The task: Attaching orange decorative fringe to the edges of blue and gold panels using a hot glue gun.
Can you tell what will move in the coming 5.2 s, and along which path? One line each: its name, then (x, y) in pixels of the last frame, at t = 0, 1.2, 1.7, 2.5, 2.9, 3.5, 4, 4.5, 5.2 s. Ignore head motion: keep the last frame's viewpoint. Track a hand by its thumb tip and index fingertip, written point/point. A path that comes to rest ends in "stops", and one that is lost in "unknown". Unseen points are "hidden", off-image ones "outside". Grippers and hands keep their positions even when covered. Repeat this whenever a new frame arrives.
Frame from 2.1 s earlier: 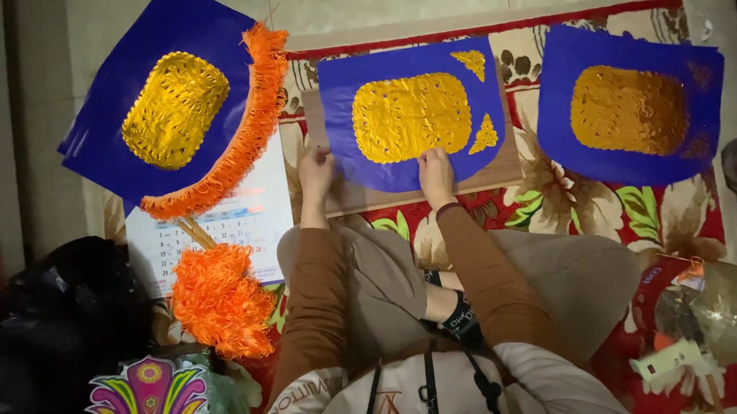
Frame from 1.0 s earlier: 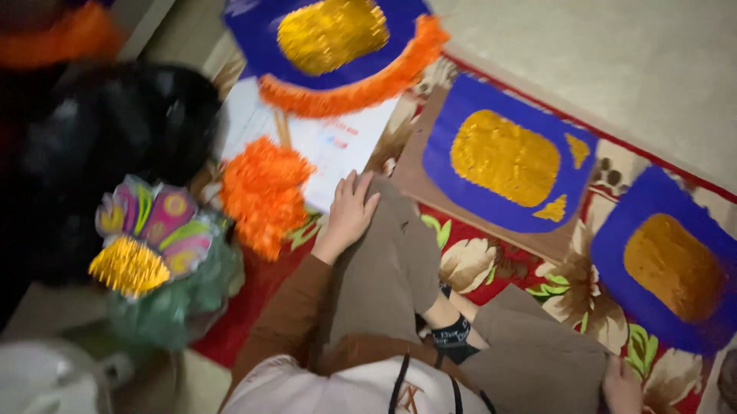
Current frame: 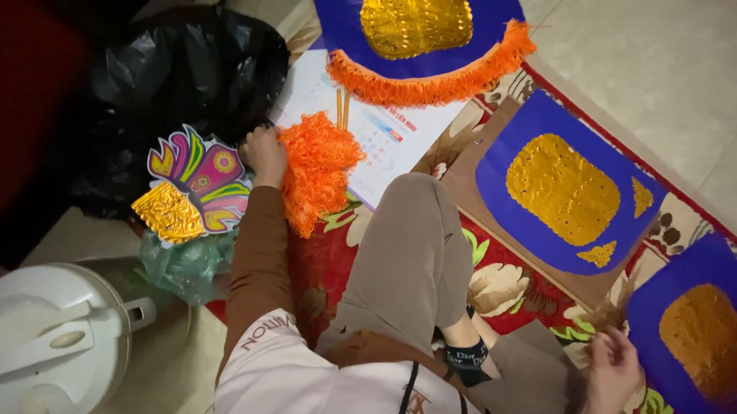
orange fringe strip: hidden (533, 311) (543, 353) (518, 292) (527, 279) (501, 275) (575, 316) (586, 337) (650, 346)
left hand: (277, 142)/(276, 136) (521, 282)/(543, 269) (556, 296)/(573, 305) (520, 260)/(529, 256) (500, 244)/(502, 239) (496, 265)/(498, 265) (582, 300)/(588, 293) (599, 328)/(621, 324) (632, 318)/(646, 308)
right hand: (600, 341)/(612, 330) (549, 343)/(550, 338) (575, 361)/(573, 348) (527, 301)/(523, 296) (549, 299)/(550, 290) outside outside outside (649, 380)/(651, 374)

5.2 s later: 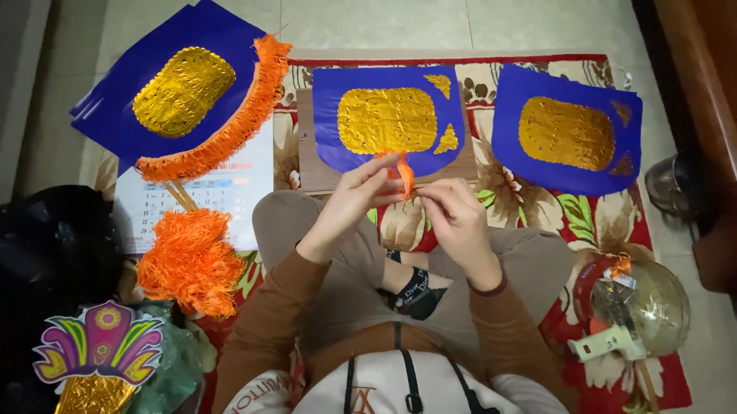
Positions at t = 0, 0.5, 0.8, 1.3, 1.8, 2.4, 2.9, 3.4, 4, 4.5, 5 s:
orange fringe strip: (404, 177) (381, 243) (364, 258) (343, 256) (316, 252) (308, 228) (357, 205) (423, 183) (411, 204) (419, 222) (410, 213)
left hand: (388, 171)/(400, 157) (385, 224)/(390, 214) (352, 247)/(362, 232) (315, 254)/(327, 247) (246, 255)/(252, 254) (203, 247)/(201, 235) (258, 215)/(260, 204) (340, 190)/(334, 192) (344, 195)/(341, 195) (335, 209)/(334, 209) (343, 197)/(335, 195)
right hand: (423, 197)/(417, 193) (399, 213)/(386, 204) (368, 247)/(368, 240) (366, 247)/(360, 247) (375, 245)/(368, 247) (406, 223)/(401, 220) (450, 195)/(451, 190) (504, 193)/(505, 185) (489, 203)/(488, 200) (496, 218)/(493, 216) (485, 198)/(484, 201)

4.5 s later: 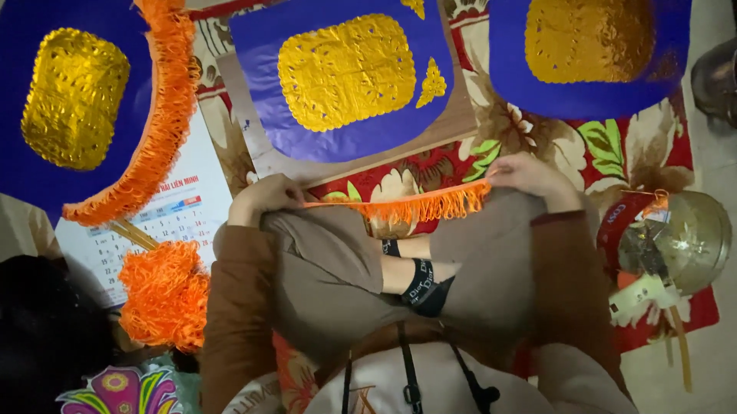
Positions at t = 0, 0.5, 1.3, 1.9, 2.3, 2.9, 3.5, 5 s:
orange fringe strip: (401, 207) (389, 185) (381, 193) stops
white hot glue gun: (649, 283) (649, 283) (649, 283) (660, 283) (677, 246) (481, 111) (488, 171) (736, 355)
small white paper scrap: (656, 214) (656, 214) (656, 214) hidden hidden (423, 89) (386, 145) (722, 218)
left hand: (301, 206)/(301, 204) (309, 179)/(299, 178) (288, 165)/(281, 166) (271, 169)/(276, 163) (284, 156)/(282, 154) (267, 144)/(269, 144) (373, 148)/(388, 136) (621, 232)/(627, 202)
right hand: (491, 183)/(487, 179) (475, 148)/(474, 149) (699, 327)/(688, 335) (631, 298)/(643, 281) (650, 252)/(659, 223) (469, 128)/(471, 134) (484, 201)/(468, 192) (700, 365)/(694, 347)

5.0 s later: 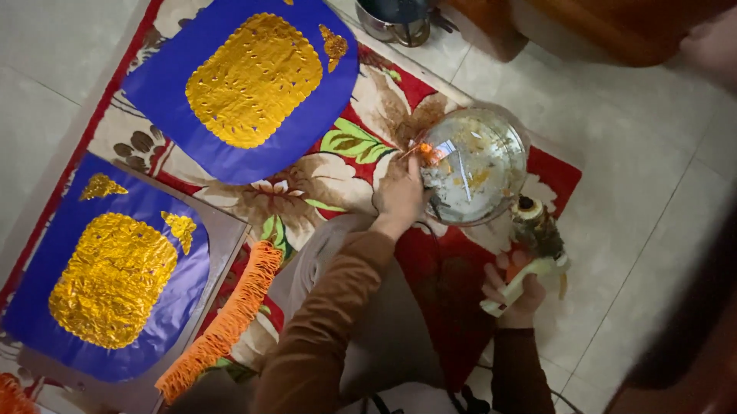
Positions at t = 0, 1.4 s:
white hot glue gun: (539, 255) (375, 240)
left hand: (426, 185)/(410, 158) (230, 254)/(230, 250)
right hand: (536, 270)/(521, 260) (377, 277)/(352, 270)

